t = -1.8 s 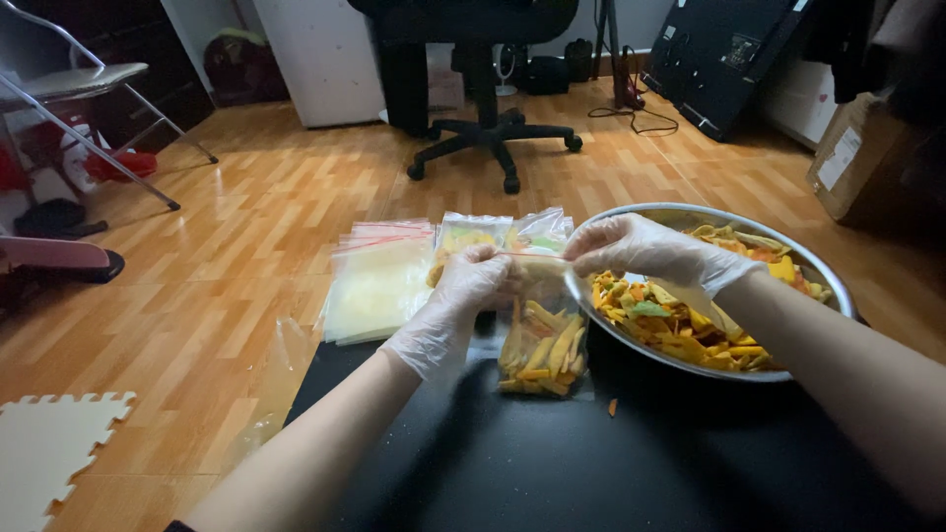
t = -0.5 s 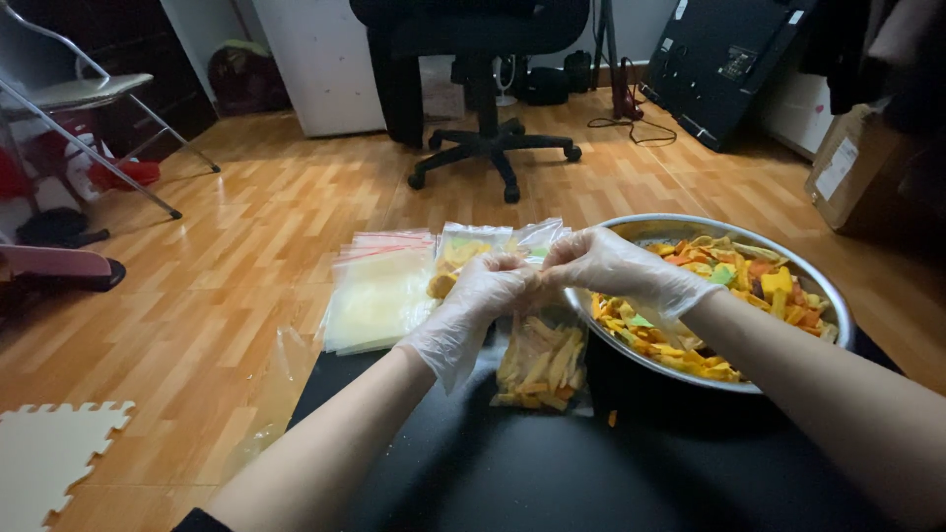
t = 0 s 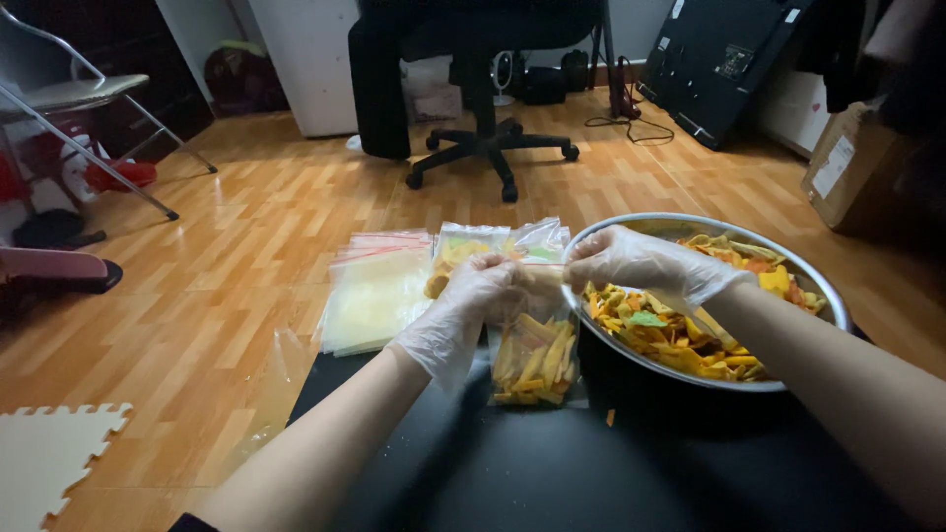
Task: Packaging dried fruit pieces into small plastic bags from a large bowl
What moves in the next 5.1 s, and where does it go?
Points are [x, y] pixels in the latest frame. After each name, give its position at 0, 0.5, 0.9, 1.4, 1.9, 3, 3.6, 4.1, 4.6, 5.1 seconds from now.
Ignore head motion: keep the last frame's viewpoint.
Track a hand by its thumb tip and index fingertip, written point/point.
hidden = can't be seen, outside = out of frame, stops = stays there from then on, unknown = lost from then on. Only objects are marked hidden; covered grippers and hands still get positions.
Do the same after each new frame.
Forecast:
clear zip bag full of dried fruit: [535, 343] [537, 344] [544, 341] [544, 342] [546, 340] [543, 335] [543, 289] [525, 269] [522, 260] [543, 280]
left hand: [522, 269]/[522, 268] [548, 278]/[542, 277] [536, 273]/[532, 273] [538, 274]/[531, 270] [544, 273]/[538, 271] [513, 270]/[514, 267] [534, 316]/[529, 306] [535, 225]/[514, 231] [504, 222]/[490, 207] [535, 248]/[541, 270]
right hand: [562, 276]/[561, 282] [565, 278]/[561, 274] [568, 274]/[564, 270] [560, 278]/[557, 274] [554, 277]/[550, 272] [548, 272]/[547, 266] [569, 240]/[575, 234] [552, 280]/[555, 276] [560, 273]/[555, 264] [561, 245]/[561, 247]

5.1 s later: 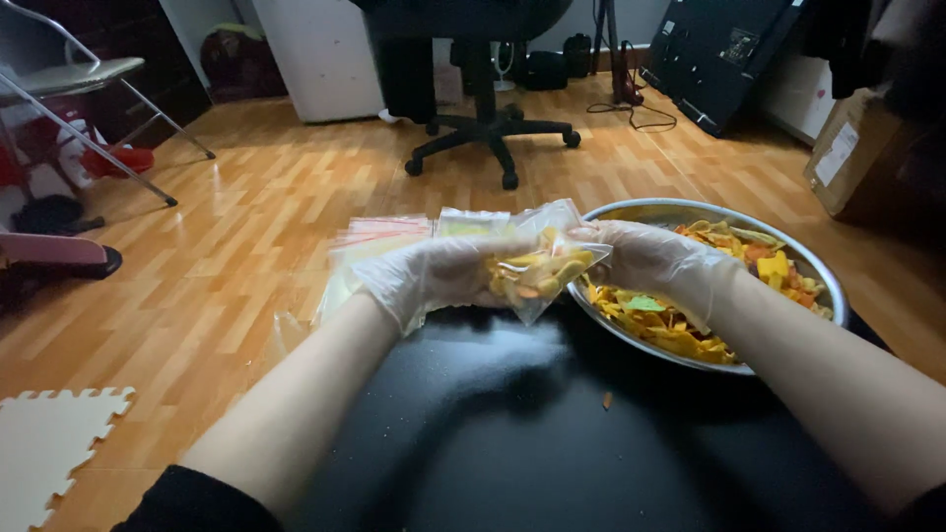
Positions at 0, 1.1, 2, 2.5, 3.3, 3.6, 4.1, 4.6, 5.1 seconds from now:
clear zip bag full of dried fruit: [544, 266] [475, 224] [485, 229] [467, 234] stops
clear zip bag with red seal: [362, 266] [362, 266] [362, 266] [362, 266] [376, 281] [373, 281] [375, 294] [381, 281] [393, 300]
left hand: [537, 232]/[542, 254] [465, 211]/[458, 211] [497, 238]/[472, 210] [374, 255]/[377, 229] [375, 273]/[381, 253] [376, 279]/[373, 265] [355, 245]/[366, 245] [362, 218]/[360, 210] [346, 189]/[348, 200]
right hand: [562, 230]/[563, 232] [574, 275]/[595, 248] stops

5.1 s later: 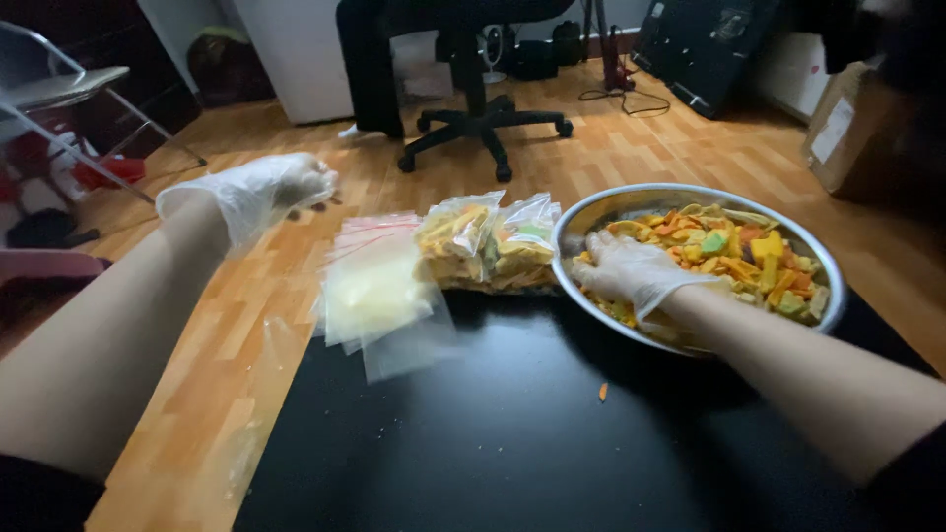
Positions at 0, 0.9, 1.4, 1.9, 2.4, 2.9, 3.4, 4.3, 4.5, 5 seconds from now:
clear zip bag with red seal: [381, 293] [392, 278] [459, 297] [466, 310] [466, 308] [468, 312] [461, 323] [458, 288] [459, 285] [467, 296]
left hand: [336, 186]/[339, 197] [413, 249]/[406, 243] [475, 229]/[471, 237] [502, 250]/[500, 246] [496, 250]/[503, 256] [502, 263]/[500, 261] [503, 288]/[487, 283] [563, 298]/[544, 299] [569, 361]/[533, 220] [557, 306]/[523, 283]
right hand: [570, 264]/[589, 239] [448, 234]/[459, 258] [486, 233]/[483, 257] [489, 231]/[487, 261] [497, 230]/[496, 263] [492, 245]/[495, 265] [505, 283]/[506, 278] [511, 188]/[472, 233] [522, 202]/[483, 247] [522, 194]/[492, 263]

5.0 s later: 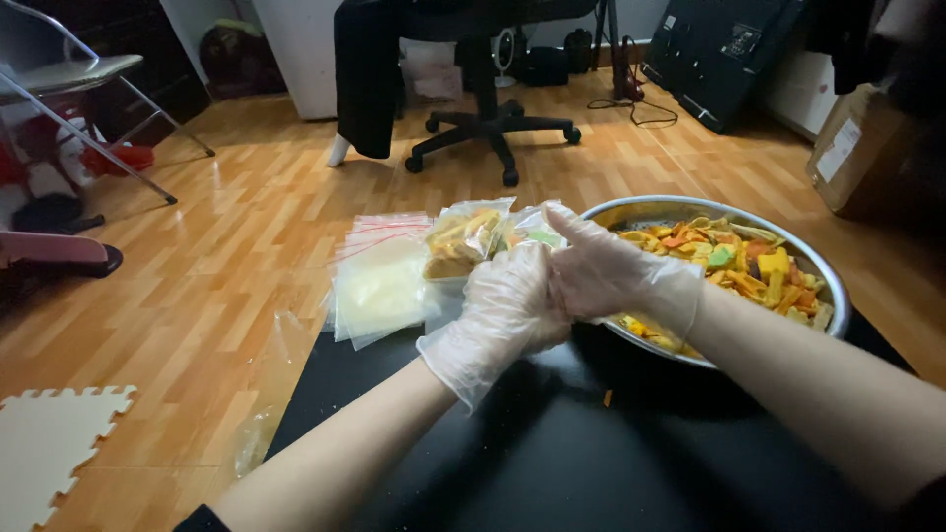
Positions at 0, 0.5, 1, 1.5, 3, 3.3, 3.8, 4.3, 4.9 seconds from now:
clear zip bag with red seal: [495, 299] [591, 286] [594, 286] [593, 287] [580, 280] [576, 266] [554, 275] [545, 271] [554, 270]
left hand: [571, 311]/[537, 286] [628, 305]/[595, 253] [633, 310]/[595, 264] [629, 303]/[588, 270] [620, 303]/[585, 253] [623, 298]/[588, 245] [595, 293]/[559, 243] stops
right hand: [542, 198]/[509, 265] [659, 228]/[670, 221] [642, 242]/[654, 231] [629, 249]/[637, 236] [619, 259]/[624, 249] [613, 239]/[604, 236] [591, 278]/[597, 271] [563, 245]/[554, 239] [583, 222]/[586, 221]

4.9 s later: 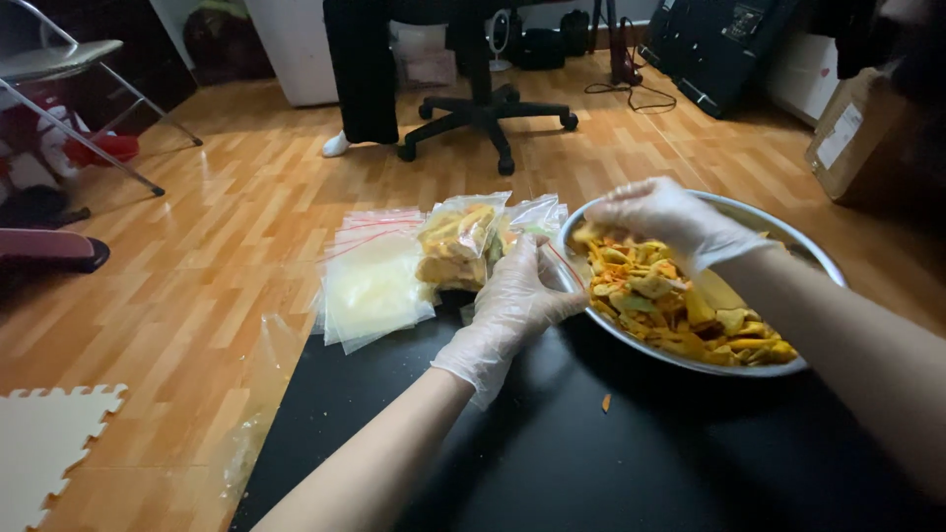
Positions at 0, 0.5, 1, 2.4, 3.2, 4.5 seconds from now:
right hand: [578, 225]/[581, 223] [607, 260]/[615, 253] [600, 257]/[610, 253] [604, 208]/[606, 197] [598, 266]/[621, 259] [581, 230]/[584, 227]

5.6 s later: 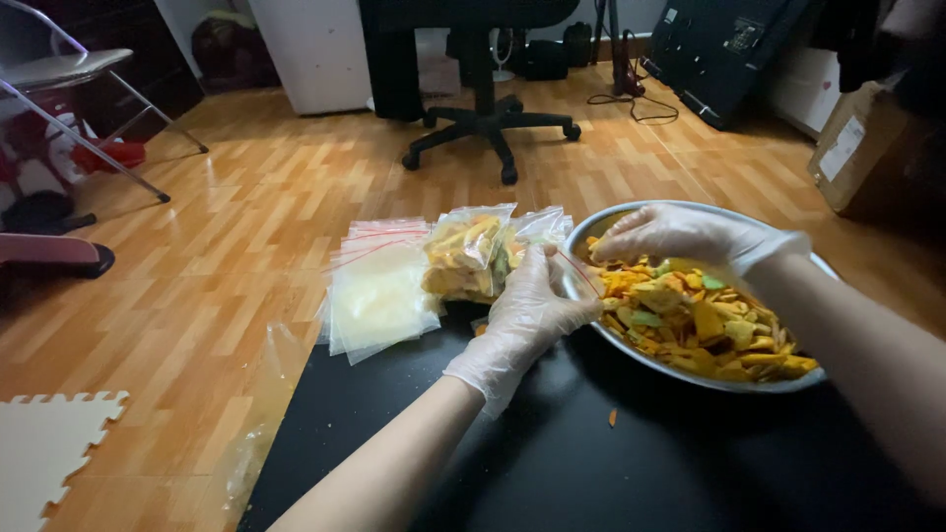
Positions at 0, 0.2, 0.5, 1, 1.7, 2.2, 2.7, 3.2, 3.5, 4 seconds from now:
orange dried fruit piece: hidden hidden hidden hidden [598, 263] [567, 287] stops
pinch of orange dried fruit strips: hidden hidden hidden hidden hidden hidden hidden [584, 251] [622, 248] hidden
left hand: [614, 302]/[559, 251] [608, 294]/[557, 253] [599, 279]/[556, 254] [581, 260]/[555, 256] [565, 239]/[558, 248] [558, 230]/[561, 241] [549, 238]/[555, 253] [551, 234]/[557, 249] stops
right hand: [593, 257]/[596, 259] [569, 261]/[569, 260] [614, 263]/[626, 253] [614, 261]/[616, 248] [591, 272]/[608, 270] [586, 268]/[591, 264] [604, 272]/[606, 253] [592, 279]/[591, 269] [613, 246]/[612, 241] [585, 253]/[585, 243]

